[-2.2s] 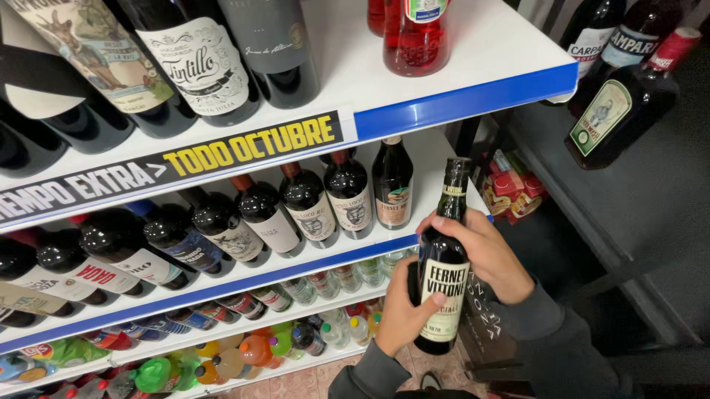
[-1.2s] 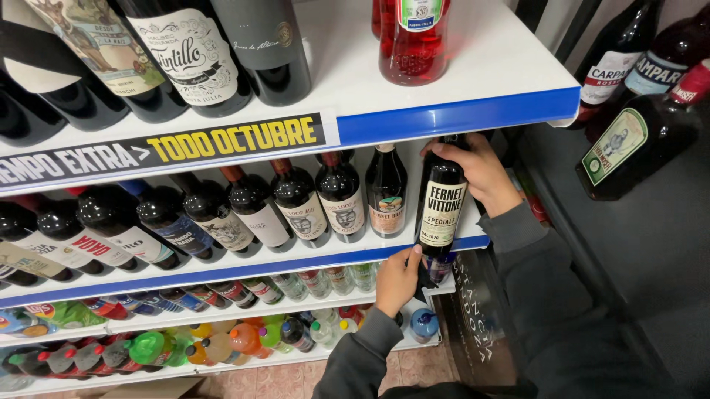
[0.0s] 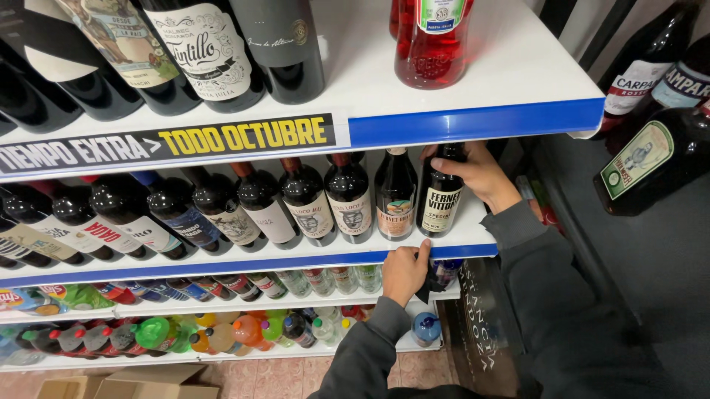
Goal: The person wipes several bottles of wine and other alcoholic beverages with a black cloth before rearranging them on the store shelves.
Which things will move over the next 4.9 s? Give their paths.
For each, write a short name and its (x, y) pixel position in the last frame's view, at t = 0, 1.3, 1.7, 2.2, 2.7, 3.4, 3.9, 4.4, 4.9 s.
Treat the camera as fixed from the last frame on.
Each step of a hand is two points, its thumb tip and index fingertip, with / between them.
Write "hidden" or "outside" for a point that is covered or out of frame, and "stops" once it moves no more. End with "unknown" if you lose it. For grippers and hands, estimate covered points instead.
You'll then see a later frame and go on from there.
black cloth: (425, 285) (403, 302) (322, 211) (315, 195) (320, 191) (322, 193) (333, 191) (380, 174) (379, 172)
red Aperol bottle: (435, 24) (435, 24) outside outside outside outside outside stops
red Aperol bottle: (394, 17) (394, 17) (394, 17) (394, 17) (394, 17) (394, 17) outside outside outside
left hand: (428, 243)/(425, 271) (408, 263)/(413, 292) (327, 182)/(334, 149) (316, 158)/(320, 132) (318, 154)/(316, 124) (315, 153)/(313, 123) (327, 154)/(329, 121) (389, 135)/(385, 109) (386, 135)/(384, 107)
right hand: (426, 163)/(425, 153) (479, 240)/(464, 206) (427, 52)/outside (391, 59)/outside (350, 69)/outside (338, 67)/(374, 5) (413, 22)/outside (401, 37)/outside (391, 31)/outside

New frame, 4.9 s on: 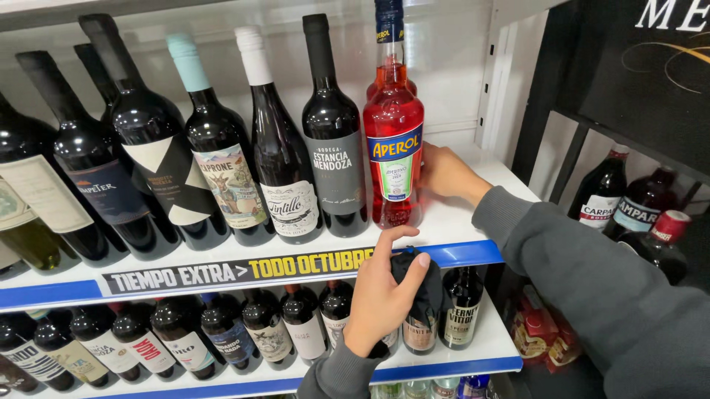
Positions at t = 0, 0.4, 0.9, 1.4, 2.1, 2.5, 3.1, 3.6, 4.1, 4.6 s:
black cloth: (419, 286) (420, 289) (420, 288) (419, 290) (486, 381) outside outside (516, 392) (536, 385) (522, 372)
red Aperol bottle: (408, 91) (368, 98) (364, 98) (363, 100) (359, 90) stops
square dark bottle with red cap: (655, 253) (655, 253) (655, 253) (655, 253) (655, 253) (655, 253) (634, 259) (657, 277) (683, 297) (685, 310)
left hand: (424, 259)/(419, 238) (425, 261)/(420, 239) (424, 262)/(418, 241) (422, 263)/(417, 243) (486, 366)/(489, 351) outside (510, 385)/(521, 389) (513, 372)/(522, 379) (524, 366)/(525, 374) (520, 355)/(521, 366)
right hand: (409, 180)/(409, 159) (403, 177)/(408, 163) (405, 187)/(401, 173) (408, 186)/(402, 174) (496, 398)/(507, 356) outside (604, 273)/(693, 284) (634, 291)/(687, 301) (644, 302)/outside (590, 242)/(653, 249)

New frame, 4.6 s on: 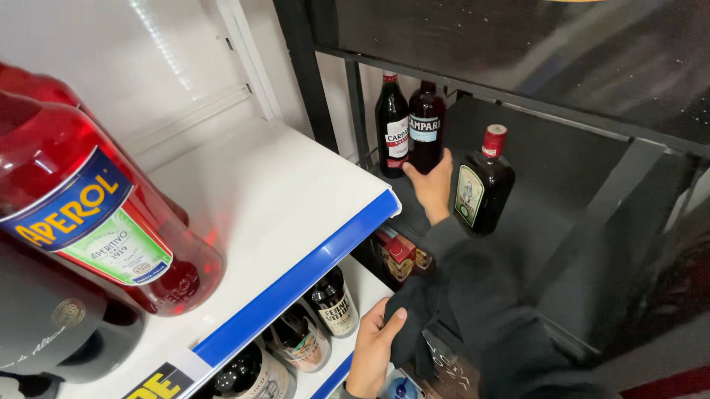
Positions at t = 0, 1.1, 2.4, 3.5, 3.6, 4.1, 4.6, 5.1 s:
black cloth: (414, 319) (416, 333) hidden outside outside outside outside outside
Campari bottle: (425, 129) (431, 134) (449, 301) outside outside outside outside outside
left hand: (406, 306)/(410, 313) (410, 318)/(413, 324) (428, 292)/(440, 270) outside outside outside outside outside
right hand: (407, 164)/(447, 148) (413, 147)/(439, 138) (448, 311)/(433, 293) outside outside outside outside outside

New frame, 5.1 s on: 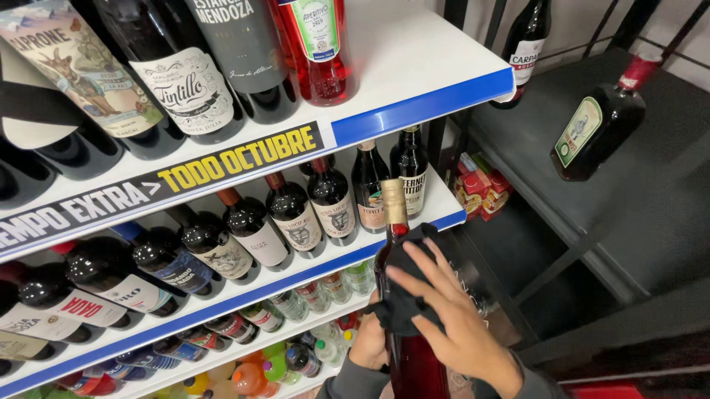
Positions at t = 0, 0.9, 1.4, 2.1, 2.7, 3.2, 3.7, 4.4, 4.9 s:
black cloth: (406, 286) (409, 344) (409, 360) (422, 366) (428, 378) (427, 345) (445, 295) (431, 329) (453, 332)
Campari bottle: (410, 327) (372, 277) (381, 288) (412, 300) (389, 309) (415, 305) (419, 331) (401, 325) (404, 332)
left hand: (405, 314)/(407, 281) (368, 282)/(373, 260) (382, 295)/(382, 269) (429, 293)/(397, 235) (377, 291)/(386, 257) (415, 290)/(415, 254) (415, 304)/(414, 267) (409, 308)/(400, 269) (398, 316)/(398, 267)
right hand: (417, 313)/(391, 270) (412, 386)/(386, 346) (400, 355)/(421, 293) (403, 349)/(408, 295) (440, 339)/(428, 331) (427, 257)/(414, 226) (393, 242)/(376, 228) (423, 358)/(427, 300) (466, 342)/(428, 299)

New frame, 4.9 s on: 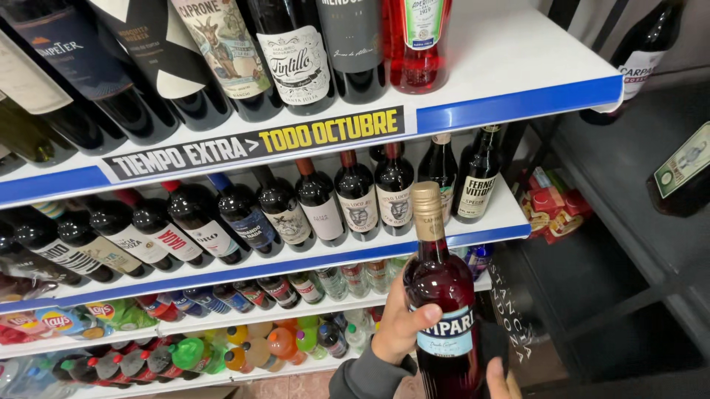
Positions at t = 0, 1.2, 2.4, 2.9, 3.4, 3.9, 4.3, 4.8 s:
black cloth: (493, 341) (482, 283) (412, 238) (427, 257) (429, 251) (427, 250) stops
Campari bottle: (444, 326) (448, 345) (500, 286) (585, 52) outside outside outside outside
left hand: (441, 308)/(447, 264) (443, 322)/(459, 277) (400, 261)/(426, 244) (435, 241)/(428, 251) (439, 235)/(434, 244) (438, 236)/(430, 245) (437, 235)/(430, 244) (436, 230)/(431, 239)
right hand: (506, 352)/(472, 303) (467, 256)/(465, 220) (483, 330)/(490, 256) (549, 117)/(543, 67) (531, 56)/(525, 16) outside outside (492, 4)/outside

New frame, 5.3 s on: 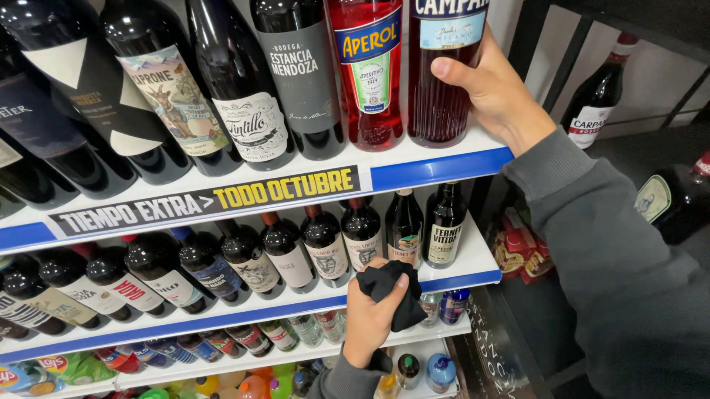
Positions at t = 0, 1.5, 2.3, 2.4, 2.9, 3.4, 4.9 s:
black cloth: (394, 289) (415, 300) (434, 314) (455, 327) (493, 381) (489, 359) (437, 376)
left hand: (404, 277)/(400, 283) (426, 285)/(414, 299) (444, 302)/(445, 307) (466, 312)/(473, 311) (495, 348)/(501, 312) (475, 355)/(453, 354) (422, 325)/(434, 331)
right hand: (433, 66)/(437, 15) (430, 120)/(428, 46) (464, 323)/(467, 291) (474, 334)/(468, 312) (498, 379)/(500, 345) (501, 366)/(494, 359) (490, 366)/(479, 326)

